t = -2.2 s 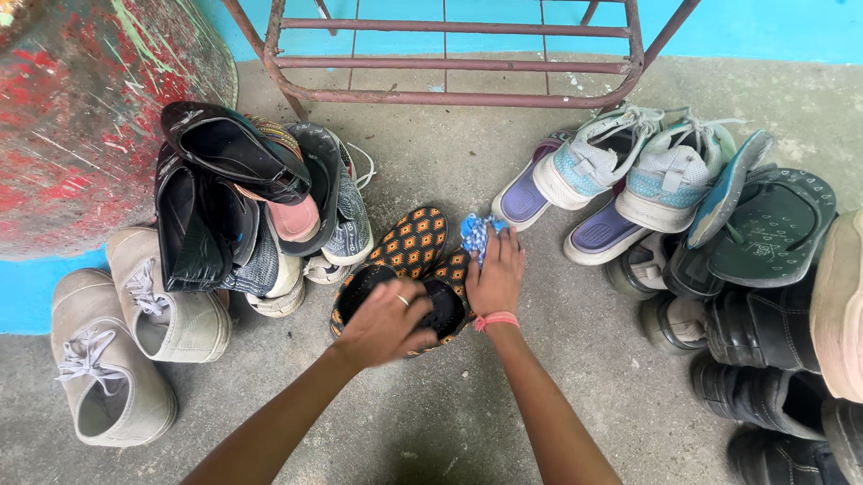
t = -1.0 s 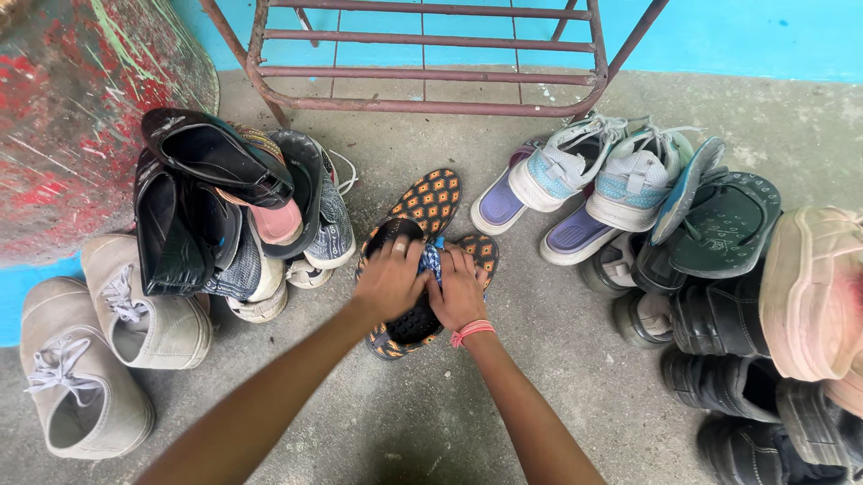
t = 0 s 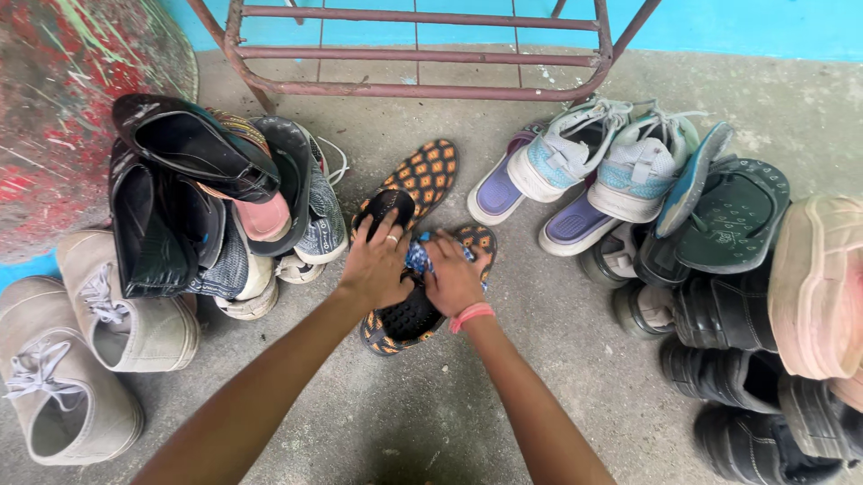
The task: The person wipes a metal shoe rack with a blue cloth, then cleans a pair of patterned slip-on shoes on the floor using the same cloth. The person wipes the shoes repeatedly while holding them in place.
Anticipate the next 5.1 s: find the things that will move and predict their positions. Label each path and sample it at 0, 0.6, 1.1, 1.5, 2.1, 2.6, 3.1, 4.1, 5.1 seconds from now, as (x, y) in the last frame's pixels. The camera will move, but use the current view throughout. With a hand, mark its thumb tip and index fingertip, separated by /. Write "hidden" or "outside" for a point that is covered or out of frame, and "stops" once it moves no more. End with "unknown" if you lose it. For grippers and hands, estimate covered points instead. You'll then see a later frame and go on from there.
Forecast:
blue checkered cloth: (423, 255) (407, 266) (442, 242) (459, 235) (447, 256) (465, 214) (434, 207) (431, 175) (457, 228)
orange-patterned black slip-on shoe: (429, 292) (431, 293) (428, 293) (425, 294) (423, 298) (441, 281) (423, 253) (420, 255) (420, 200)
left hand: (410, 281)/(401, 229) (396, 290)/(380, 282) (399, 288)/(380, 279) (400, 287)/(385, 275) (397, 294)/(394, 257) (466, 239)/(449, 269) (412, 208)/(427, 221) (414, 202)/(427, 193) (391, 173)/(399, 187)
right hand: (430, 276)/(426, 244) (418, 282)/(414, 259) (450, 270)/(450, 232) (464, 251)/(474, 220) (444, 293)/(445, 244) (456, 237)/(452, 222) (462, 202)/(452, 200) (419, 209)/(431, 193) (446, 242)/(459, 228)

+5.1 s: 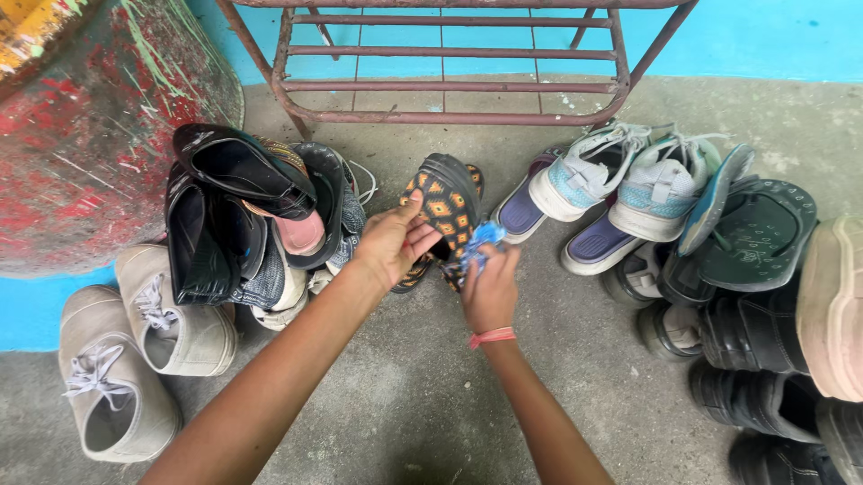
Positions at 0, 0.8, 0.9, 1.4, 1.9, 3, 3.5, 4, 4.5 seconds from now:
blue checkered cloth: (481, 242) (483, 238) (495, 250) (445, 172) (503, 150) (470, 259) (465, 223) (463, 220) (453, 226)
orange-patterned black slip-on shoe: (445, 216) (447, 218) (449, 222) (443, 226) (495, 280) (512, 280) (516, 304) stops
orange-patterned black slip-on shoe: (415, 267) (415, 267) (415, 267) (415, 267) (415, 267) (432, 236) (433, 268) stops
left hand: (418, 191)/(425, 204) (415, 198)/(423, 211) (419, 202)/(426, 212) (431, 220)/(438, 208) (507, 265)/(523, 251) (411, 309)/(426, 291) (444, 312)/(434, 278) (440, 310)/(427, 273) (439, 310)/(428, 270)
right hand: (471, 256)/(483, 243) (480, 251)/(494, 233) (494, 250)/(508, 237) (418, 212)/(422, 189) (490, 170)/(504, 151) (461, 281)/(468, 272) (457, 246)/(463, 221) (436, 245)/(446, 218) (434, 252)/(442, 221)

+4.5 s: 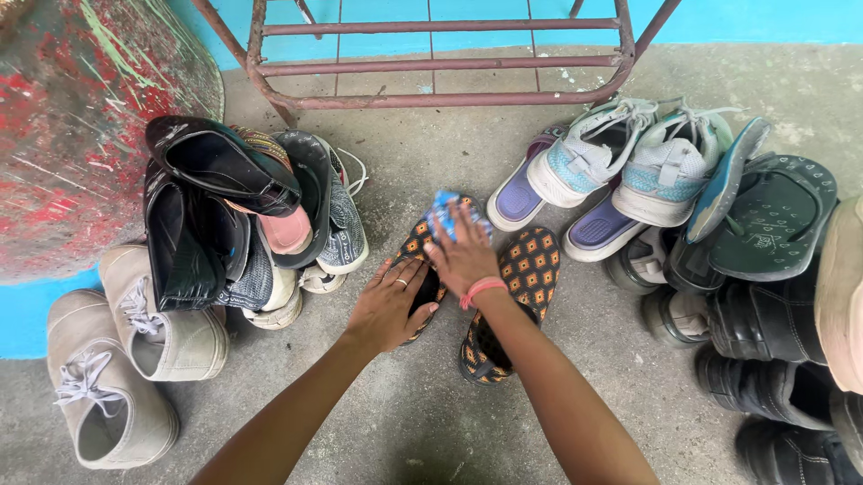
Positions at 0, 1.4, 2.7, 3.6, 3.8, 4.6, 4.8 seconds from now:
blue checkered cloth: (448, 216) (452, 223) (407, 222) (450, 198) (455, 210) (464, 208) (463, 230)
right hand: (428, 243)/(436, 210) (428, 247)/(441, 217) (403, 245)/(402, 236) (432, 223)/(438, 192) (428, 235)/(443, 206) (444, 227)/(461, 197) (444, 244)/(471, 214)

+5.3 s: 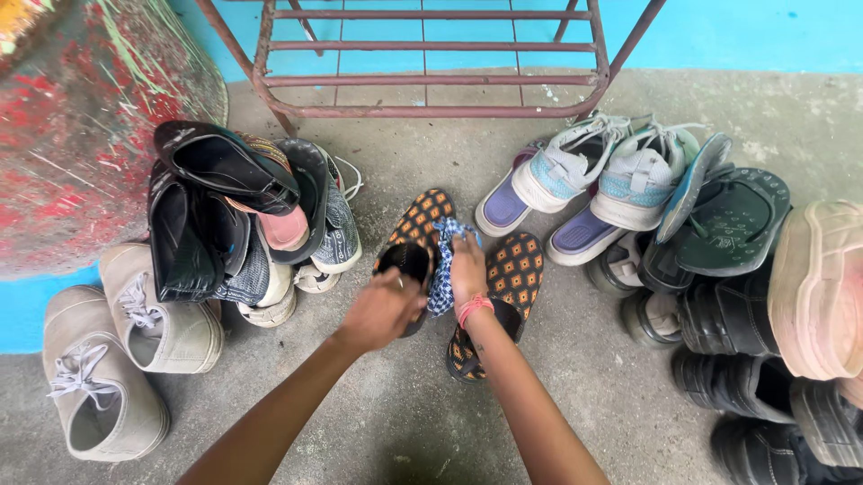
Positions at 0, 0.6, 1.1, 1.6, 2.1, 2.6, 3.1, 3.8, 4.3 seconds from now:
blue checkered cloth: (446, 263) (431, 227) (396, 240) (463, 241) (410, 225) (420, 190) (411, 190) (394, 178) (434, 203)
orange-patterned black slip-on shoe: (411, 253) (391, 264) (391, 265) (412, 271) (404, 264) (426, 261) (427, 256) (418, 251) (406, 214)
left hand: (424, 302)/(412, 296) (373, 227)/(376, 253) (372, 223)/(375, 245) (403, 231)/(402, 250) (411, 239)/(421, 246) (415, 225)/(422, 221) (410, 221)/(418, 220) (393, 218)/(401, 216) (393, 212)/(397, 215)
right hand: (460, 235)/(462, 227) (428, 231)/(434, 221) (398, 240)/(392, 217) (459, 203)/(466, 192) (412, 213)/(424, 220) (409, 216)/(406, 196) (399, 194)/(411, 194) (381, 207)/(379, 186) (422, 230)/(447, 193)

